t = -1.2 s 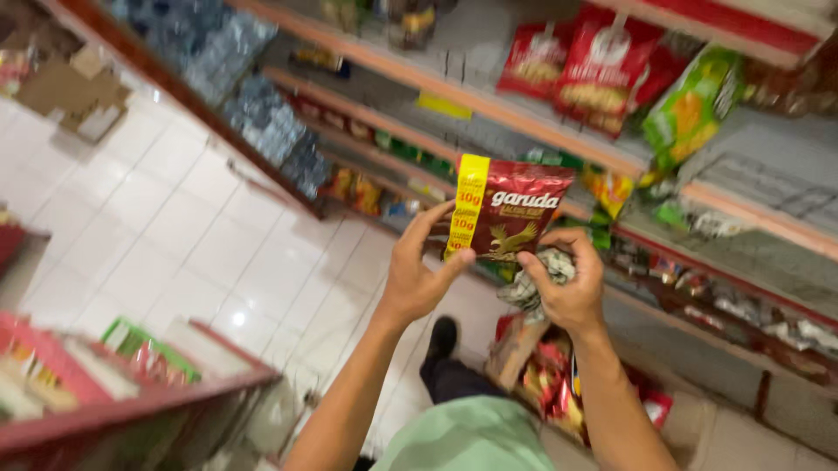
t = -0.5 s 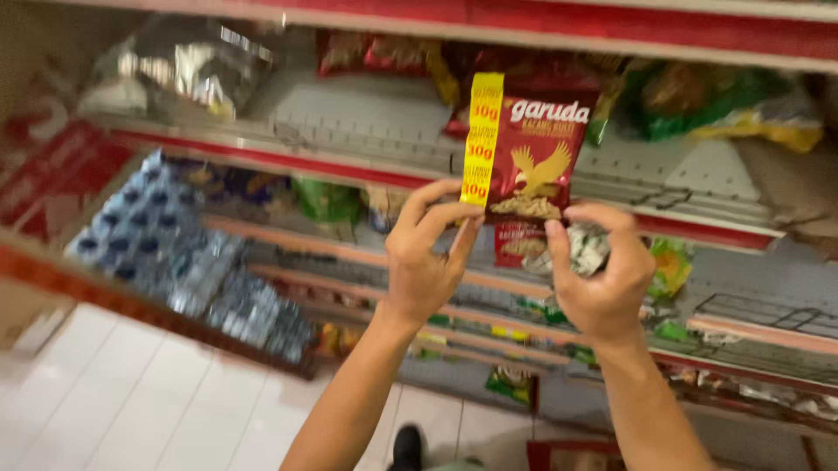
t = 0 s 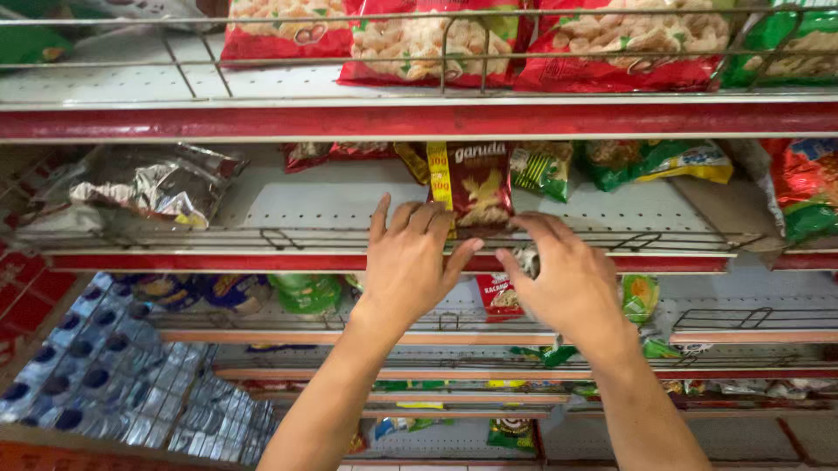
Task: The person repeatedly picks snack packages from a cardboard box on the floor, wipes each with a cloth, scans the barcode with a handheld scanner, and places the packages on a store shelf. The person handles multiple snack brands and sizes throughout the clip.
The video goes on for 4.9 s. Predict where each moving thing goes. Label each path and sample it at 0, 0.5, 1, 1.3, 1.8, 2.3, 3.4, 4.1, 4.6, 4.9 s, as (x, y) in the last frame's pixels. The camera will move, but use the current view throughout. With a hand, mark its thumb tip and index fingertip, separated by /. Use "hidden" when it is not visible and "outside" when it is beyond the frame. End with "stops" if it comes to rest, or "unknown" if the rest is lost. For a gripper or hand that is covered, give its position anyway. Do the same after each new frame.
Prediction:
dark red Garuda peanut packet: (471, 183) (493, 182) (503, 170) hidden hidden hidden hidden hidden hidden hidden
grey-white wiping cloth: (526, 262) (528, 260) outside outside outside outside outside outside outside outside
red and cream snack packet: hidden hidden hidden (586, 470) (586, 470) (586, 470) (583, 424) (598, 421) (591, 429) (573, 416)
left hand: (480, 243)/(452, 214) (509, 258)/(502, 213) outside/(649, 426) outside outside outside (665, 456)/(653, 452) (670, 463)/outside (673, 428)/(683, 439) (684, 442)/(697, 458)
right hand: (499, 249)/(518, 213) (510, 259)/(523, 209) (689, 443)/(692, 436) outside outside outside outside outside outside outside

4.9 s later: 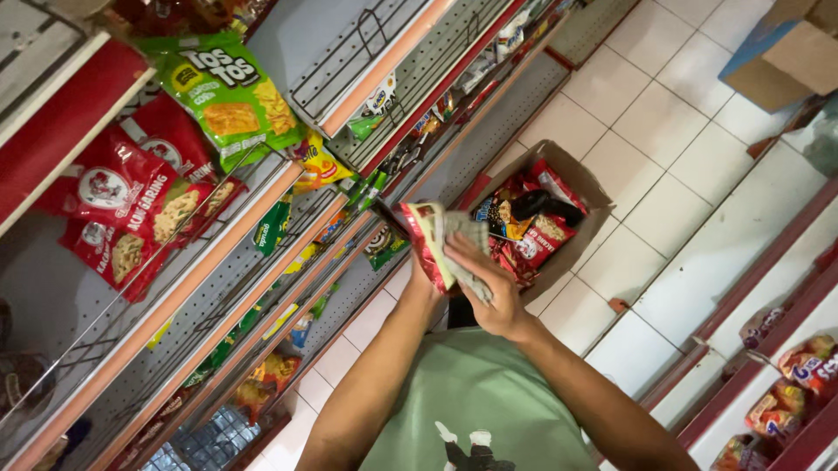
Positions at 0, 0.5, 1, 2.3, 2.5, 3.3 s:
grey-white wiping cloth: (466, 246) (485, 214) (465, 215) hidden hidden hidden
red and cream snack packet: (427, 243) (409, 256) (423, 262) (457, 246) (451, 235) (419, 222)
black handheld barcode scanner: (536, 205) (536, 205) (536, 205) (502, 235) (520, 228) (487, 257)
left hand: (428, 216)/(447, 214) (395, 246)/(414, 244) (416, 233)/(438, 230) (487, 254)/(477, 221) (483, 250)/(466, 211) (447, 259)/(412, 209)
right hand: (460, 279)/(452, 250) (486, 233)/(487, 211) (465, 247)/(462, 235) (511, 238)/(524, 220) (519, 233)/(552, 217) (475, 278)/(480, 264)

